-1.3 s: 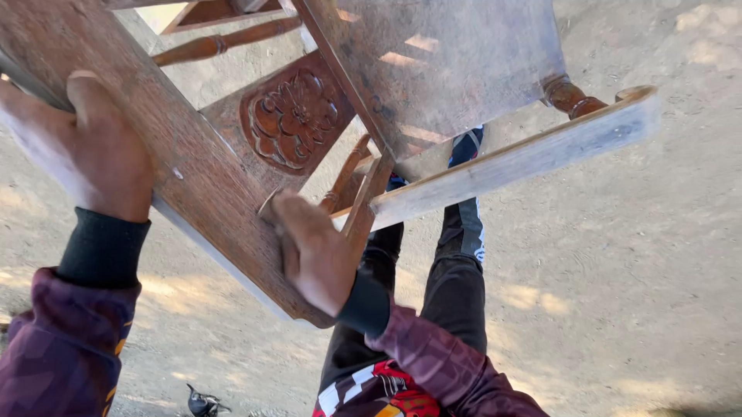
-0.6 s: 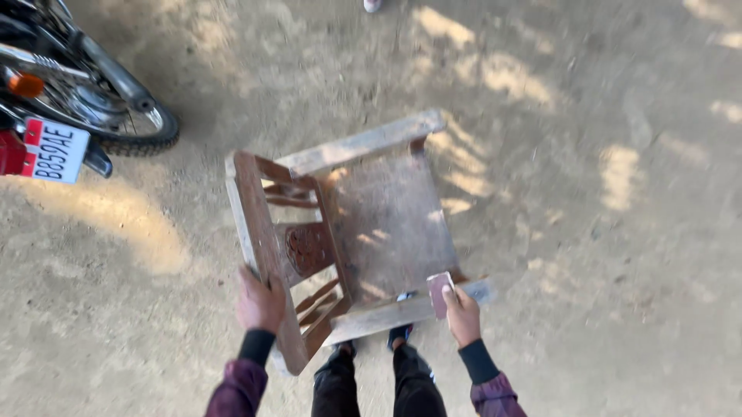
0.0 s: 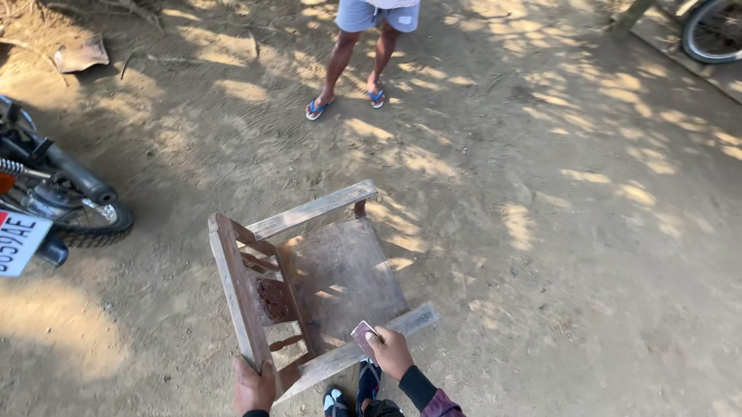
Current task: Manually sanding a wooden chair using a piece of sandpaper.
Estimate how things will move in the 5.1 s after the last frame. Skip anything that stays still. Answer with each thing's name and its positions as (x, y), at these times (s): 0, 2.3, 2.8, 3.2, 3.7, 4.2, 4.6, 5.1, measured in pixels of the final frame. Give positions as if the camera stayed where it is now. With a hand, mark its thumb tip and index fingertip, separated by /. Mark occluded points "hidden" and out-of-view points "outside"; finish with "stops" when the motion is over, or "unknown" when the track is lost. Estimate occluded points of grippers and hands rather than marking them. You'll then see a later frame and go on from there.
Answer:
carved wooden armchair: (307, 295) (324, 281) (324, 281) (324, 281) (318, 268) (307, 268) (289, 269) (285, 269)
folded piece of sandpaper: (365, 339) (464, 308) (482, 290) (480, 314) (483, 296) (361, 304) (257, 311) (258, 301)
right hand: (370, 336)/(379, 348) (470, 316)/(470, 312) (485, 295)/(484, 293) (482, 321)/(480, 315) (479, 293)/(481, 285) (364, 305)/(362, 303) (257, 318)/(254, 303) (259, 309)/(255, 295)

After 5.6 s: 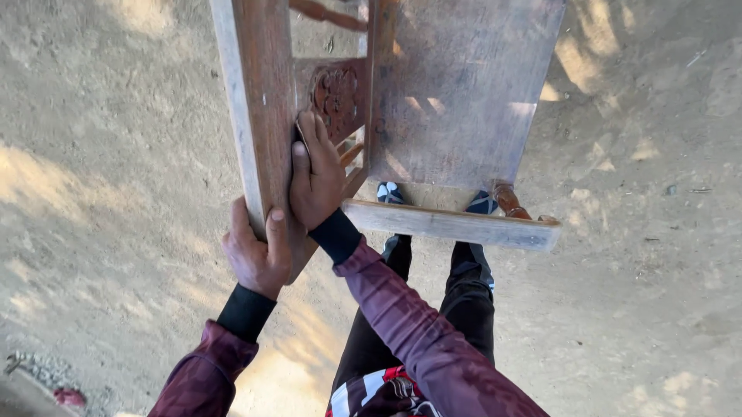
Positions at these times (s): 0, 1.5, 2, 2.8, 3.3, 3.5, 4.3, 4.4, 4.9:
carved wooden armchair: (377, 104) (379, 107) (383, 102) (385, 115) (380, 90) (381, 87) (390, 103) (390, 100) (390, 119)
folded piece of sandpaper: (301, 132) (307, 136) (304, 160) (318, 148) (305, 132) (294, 148) (300, 76) (299, 151) (299, 90)
right hand: (303, 147)/(305, 113) (308, 151)/(310, 122) (301, 173)/(305, 147) (318, 159)/(323, 136) (303, 153)/(312, 118) (291, 170)/(299, 130) (298, 102)/(310, 65) (297, 169)/(303, 134) (299, 109)/(303, 74)

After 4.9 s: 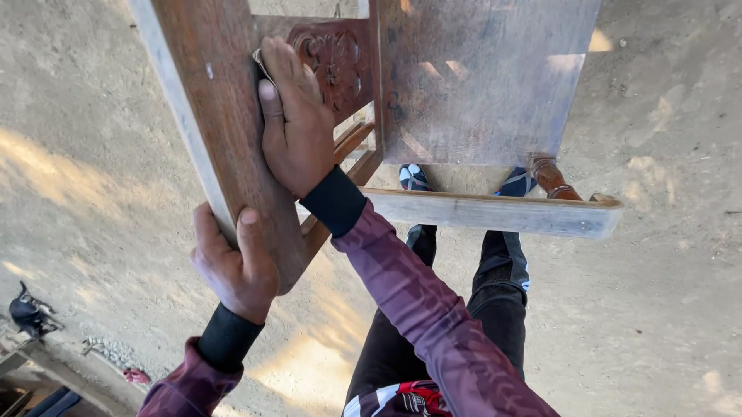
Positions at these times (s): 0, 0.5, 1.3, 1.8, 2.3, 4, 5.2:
carved wooden armchair: (383, 90) (380, 84) (414, 96) (423, 64) (439, 29) (385, 78) (378, 67)
folded piece of sandpaper: (262, 64) (281, 179) (578, 217) (624, 191) (702, 114) (617, 196) (249, 170)
left hand: (247, 211)/(240, 208) (247, 210)/(239, 207) (322, 192)/(290, 159) (246, 121)/(194, 124) (275, 109)/(212, 102) (227, 146)/(166, 105) (220, 134)/(192, 115)
right hand: (267, 88)/(264, 41) (286, 200)/(277, 160) (594, 215)/(586, 210) (609, 192)/(621, 180) (733, 102)/(702, 108) (633, 198)/(613, 186) (262, 192)/(257, 155)

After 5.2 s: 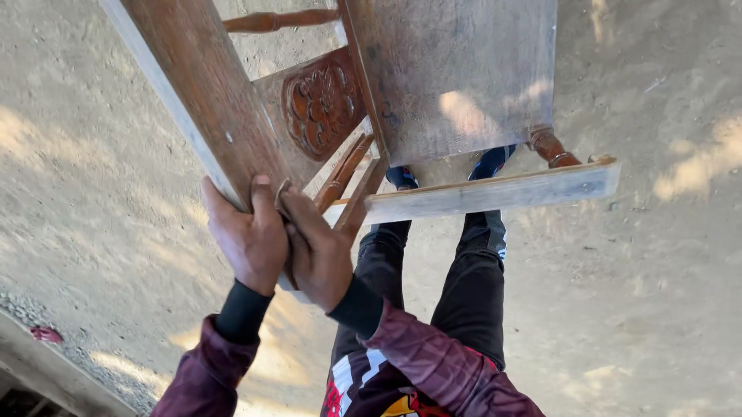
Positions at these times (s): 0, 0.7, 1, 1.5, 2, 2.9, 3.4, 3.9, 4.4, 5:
carved wooden armchair: (365, 98) (364, 113) (366, 108) (369, 104) (361, 110) (351, 115) (347, 122) (345, 134) (344, 117) (337, 117)
folded piece of sandpaper: (283, 199) (295, 185) (282, 195) (286, 198) (289, 182) (274, 154) (282, 156) (273, 162) (276, 175) (279, 170)
left hand: (258, 177)/(235, 167) (260, 178)/(231, 163) (261, 177)/(213, 164) (256, 181)/(225, 168) (256, 169)/(214, 159) (222, 179)/(225, 159) (220, 177)/(235, 175) (225, 177)/(228, 164) (235, 174)/(234, 171) (233, 170)/(233, 174)
right hand: (296, 214)/(286, 186) (306, 195)/(297, 172) (298, 211)/(288, 188) (300, 213)/(289, 190) (304, 198)/(298, 171) (284, 183)/(273, 156) (288, 189)/(282, 165) (284, 191)/(273, 167) (284, 192)/(275, 167) (288, 186)/(276, 159)

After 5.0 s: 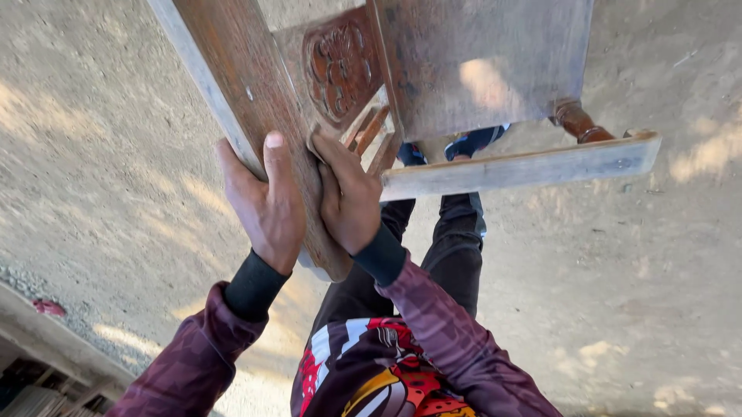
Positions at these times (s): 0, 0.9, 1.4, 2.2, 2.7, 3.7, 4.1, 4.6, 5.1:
carved wooden armchair: (388, 79) (387, 65) (385, 51) (391, 48) (407, 40) (416, 55) (416, 79) (423, 82) (426, 75)
folded piece of sandpaper: (314, 141) (288, 51) (290, 65) (287, 56) (311, 39) (325, 123) (328, 123) (347, 137) (343, 138)
left hand: (275, 137)/(269, 144) (277, 144)/(260, 137) (281, 130)/(233, 131) (282, 139)/(260, 137) (273, 139)/(274, 138) (281, 140)/(262, 119) (287, 145)/(267, 119) (297, 152)/(267, 116) (307, 148)/(274, 109)
right hand: (322, 160)/(312, 129) (301, 85)/(295, 52) (298, 82)/(289, 54) (303, 65)/(292, 39) (317, 55)/(308, 31) (333, 148)/(327, 106) (331, 141)/(326, 112) (349, 148)/(343, 126) (344, 149)/(342, 125)

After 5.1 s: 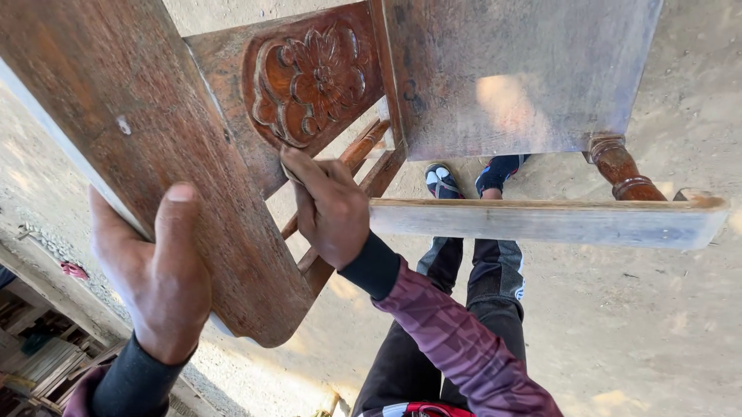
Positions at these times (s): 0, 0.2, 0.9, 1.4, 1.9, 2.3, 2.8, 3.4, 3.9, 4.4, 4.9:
carved wooden armchair: (383, 98) (383, 93) (373, 82) (374, 80) (372, 68) (362, 66) (359, 72) (355, 68) (345, 67) stops
folded piece of sandpaper: (289, 166) (266, 147) (286, 163) (298, 167) (264, 139) (283, 159) (279, 153) (282, 156) (276, 154) stops
left hand: (189, 198)/(143, 141) (187, 200)/(138, 145) (189, 198)/(142, 148) (187, 200)/(145, 150) (186, 201)/(135, 143) (187, 201)/(142, 153) (204, 188)/(152, 166) (203, 189)/(154, 169) stops
right hand: (293, 178)/(285, 151) (282, 171)/(270, 139) (295, 176)/(280, 147) (304, 176)/(292, 154) (279, 160)/(266, 133) (294, 172)/(275, 142) (292, 169)/(272, 140) (294, 170)/(271, 144) (288, 164)/(262, 137) (279, 168)/(259, 141) (281, 170)/(259, 140)

